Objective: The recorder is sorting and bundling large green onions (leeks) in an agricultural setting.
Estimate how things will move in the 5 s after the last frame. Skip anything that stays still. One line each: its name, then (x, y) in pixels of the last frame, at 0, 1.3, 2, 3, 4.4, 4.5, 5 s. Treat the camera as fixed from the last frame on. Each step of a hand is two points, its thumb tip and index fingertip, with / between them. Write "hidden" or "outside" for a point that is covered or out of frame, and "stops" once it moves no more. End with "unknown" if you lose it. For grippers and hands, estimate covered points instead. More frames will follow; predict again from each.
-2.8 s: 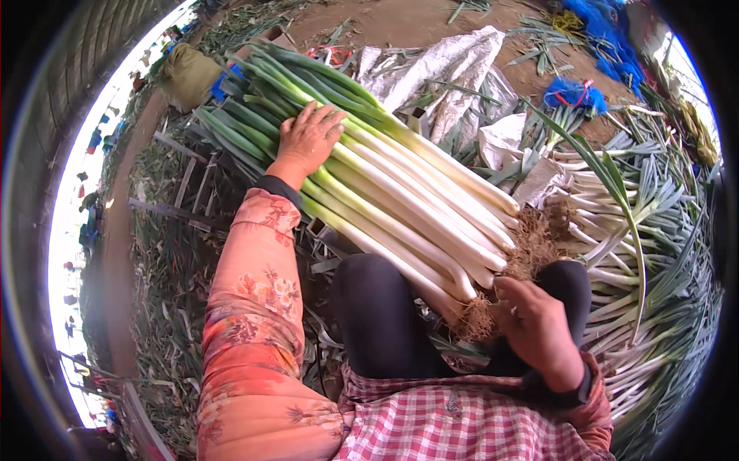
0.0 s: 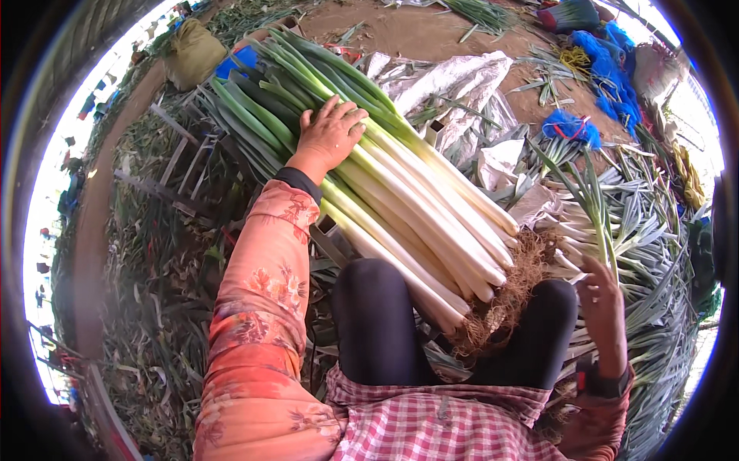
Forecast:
bundle of large green onions: (375, 184) (363, 179) (361, 178) (367, 184) (357, 181) (358, 178) (358, 175)
green onion with bent root end: (604, 230) (585, 228) stops
left hand: (359, 129)/(360, 114) (330, 156)/(340, 148) (336, 172)/(340, 146) (328, 182)/(341, 165) (421, 277)/(426, 254) (421, 277)/(426, 257) (355, 159)/(361, 141)
right hand: (581, 288)/(585, 260) (433, 222)/(423, 188) (433, 219)/(426, 186) (432, 228)/(420, 195) (431, 232)/(421, 196) (432, 233)/(421, 195) (431, 230)/(437, 186)

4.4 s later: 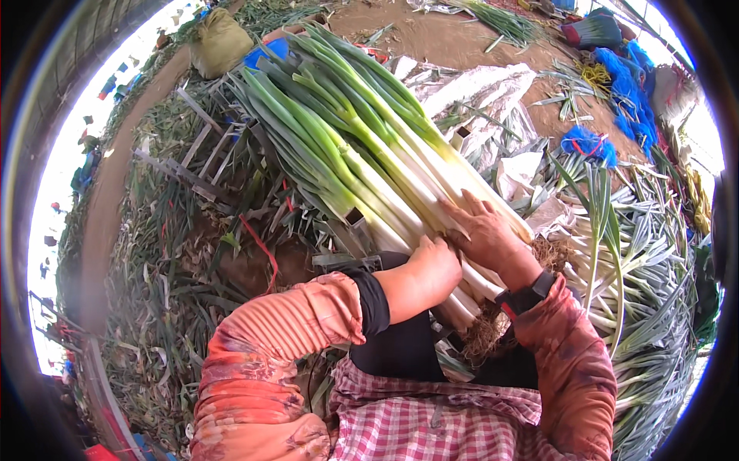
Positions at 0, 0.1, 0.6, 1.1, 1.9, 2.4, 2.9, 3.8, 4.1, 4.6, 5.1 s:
bundle of large green onions: (383, 179) (384, 176) (385, 173) (386, 173) (396, 180) (407, 183) (404, 183) (405, 187) (405, 188) (402, 189) (399, 185)
left hand: (437, 276)/(444, 255) (437, 276)/(443, 257) (383, 158)/(390, 141) (388, 149)/(378, 127) (399, 150)/(391, 131) unknown
right hand: (450, 233)/(443, 198) (451, 235)/(443, 197) (450, 232)/(459, 190) (461, 218)/(458, 190) (463, 224)/(453, 202) (501, 297)/(508, 271) (486, 310)/(498, 283) (489, 326)/(492, 322) (489, 324)/(493, 322) (493, 329)/(498, 328) (508, 319)/(513, 310)

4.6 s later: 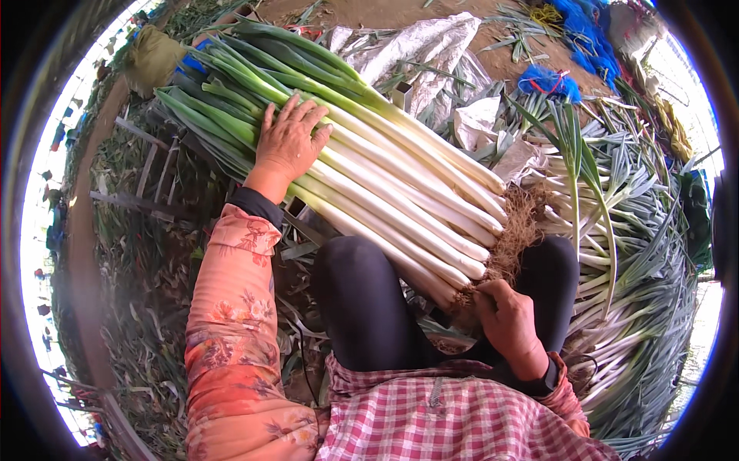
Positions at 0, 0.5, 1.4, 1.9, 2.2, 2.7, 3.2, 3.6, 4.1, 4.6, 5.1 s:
bundle of large green onions: (344, 165) (344, 161) (345, 159) (349, 158) (348, 155) (347, 156) (348, 158) (356, 161) (344, 163) (337, 161) (302, 151)
right hand: (477, 296)/(483, 294) (491, 284)/(495, 273) (467, 231)/(483, 218) (458, 245)/(479, 226) (465, 213)/(474, 184) (448, 187)/(443, 177) (466, 196)/(458, 187) (482, 198)/(474, 188) (461, 252)/(467, 223) (562, 265)/(564, 239) (560, 351)/(563, 351)

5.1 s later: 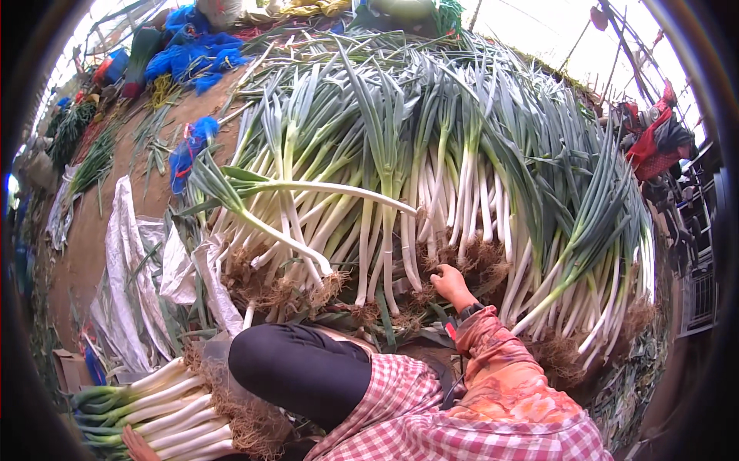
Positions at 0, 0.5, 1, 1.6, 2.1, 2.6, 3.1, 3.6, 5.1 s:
bundle of large green onions: (167, 421) (158, 408) (153, 417) (161, 420) (154, 423) (157, 418) (167, 417) (177, 421) (165, 426)
thick green onion with folded leaf: hidden (490, 189) (482, 183) (479, 180) (477, 175) (465, 178) (420, 181) (379, 164) (144, 419)
left hand: (135, 432)/(123, 419) (141, 434)/(133, 423) (138, 435)/(131, 426) (139, 434)/(131, 425) (139, 436)/(131, 429) (140, 434)/(132, 429) (139, 431)/(132, 424) (143, 433)/(136, 428) (145, 422)/(130, 413)
right hand: (435, 275)/(441, 266) (476, 237)/(484, 231) (476, 234)/(483, 229) (474, 229)/(480, 226) (472, 220)/(479, 217) (450, 218)/(450, 217) (425, 226)/(428, 220) (390, 199)/(384, 195) (191, 387)/(178, 382)

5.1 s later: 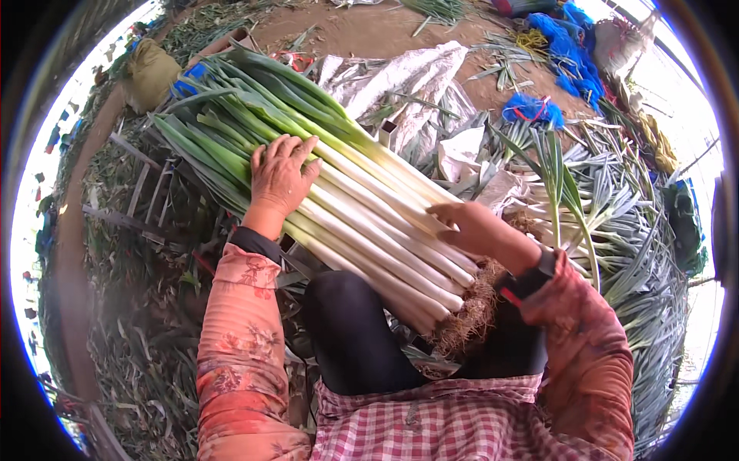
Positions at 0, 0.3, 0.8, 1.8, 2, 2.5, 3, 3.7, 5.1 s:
left hand: (318, 164)/(314, 138) (319, 162)/(316, 136) (319, 162)/(314, 137) (316, 162)/(313, 137) (318, 160)/(315, 134) (319, 159)/(315, 133) (326, 154)/(319, 128) (325, 154)/(318, 129) (317, 148)/(314, 132)
right hand: (438, 228)/(424, 206) (459, 247)/(452, 226) (453, 243)/(460, 234) (482, 251)/(490, 245) (555, 255)/(557, 248) (461, 250)/(467, 241) (461, 247)/(467, 234) (464, 249)/(464, 246) (463, 258)/(455, 245)

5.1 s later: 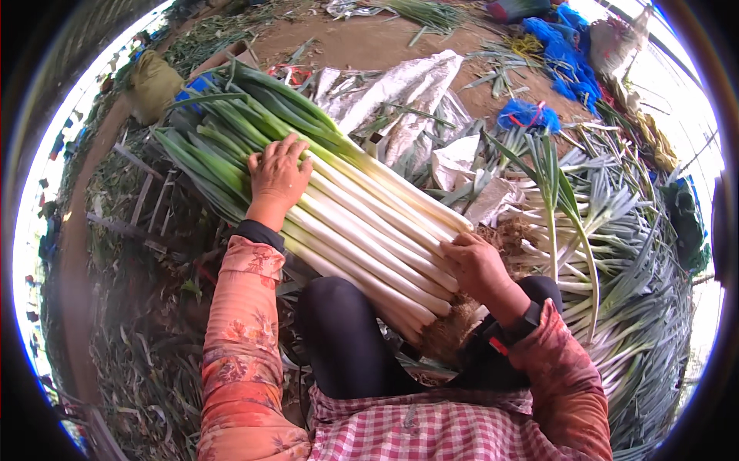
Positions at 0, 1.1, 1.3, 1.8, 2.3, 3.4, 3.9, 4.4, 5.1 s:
bundle of large green onions: (330, 203) (328, 200) (338, 201) (309, 194) (296, 185) (296, 184) (291, 185) (295, 185) (286, 189)
slender green onion: hidden hidden hidden (627, 335) (612, 337) (609, 322) (588, 313) (588, 313) hidden
straight green onion with drooping leaf: hidden hidden hidden hidden hidden hidden (601, 341) (594, 337) (582, 350)
left hand: (304, 162)/(301, 147) (300, 163)/(301, 153) (276, 167)/(279, 153) (277, 158)/(276, 144) (260, 164)/(259, 151) (265, 147)/(257, 143) (264, 159)/(258, 146) (273, 155)/(261, 146) (262, 151)/(262, 140)
right hand: (450, 264)/(441, 251) (458, 280)/(451, 266) (454, 272)/(449, 249) (568, 350)/(569, 348) (574, 354)/(576, 356) (583, 348)/(585, 346) (574, 358)/(581, 358) (571, 353)/(567, 359) (566, 366)/(560, 367)

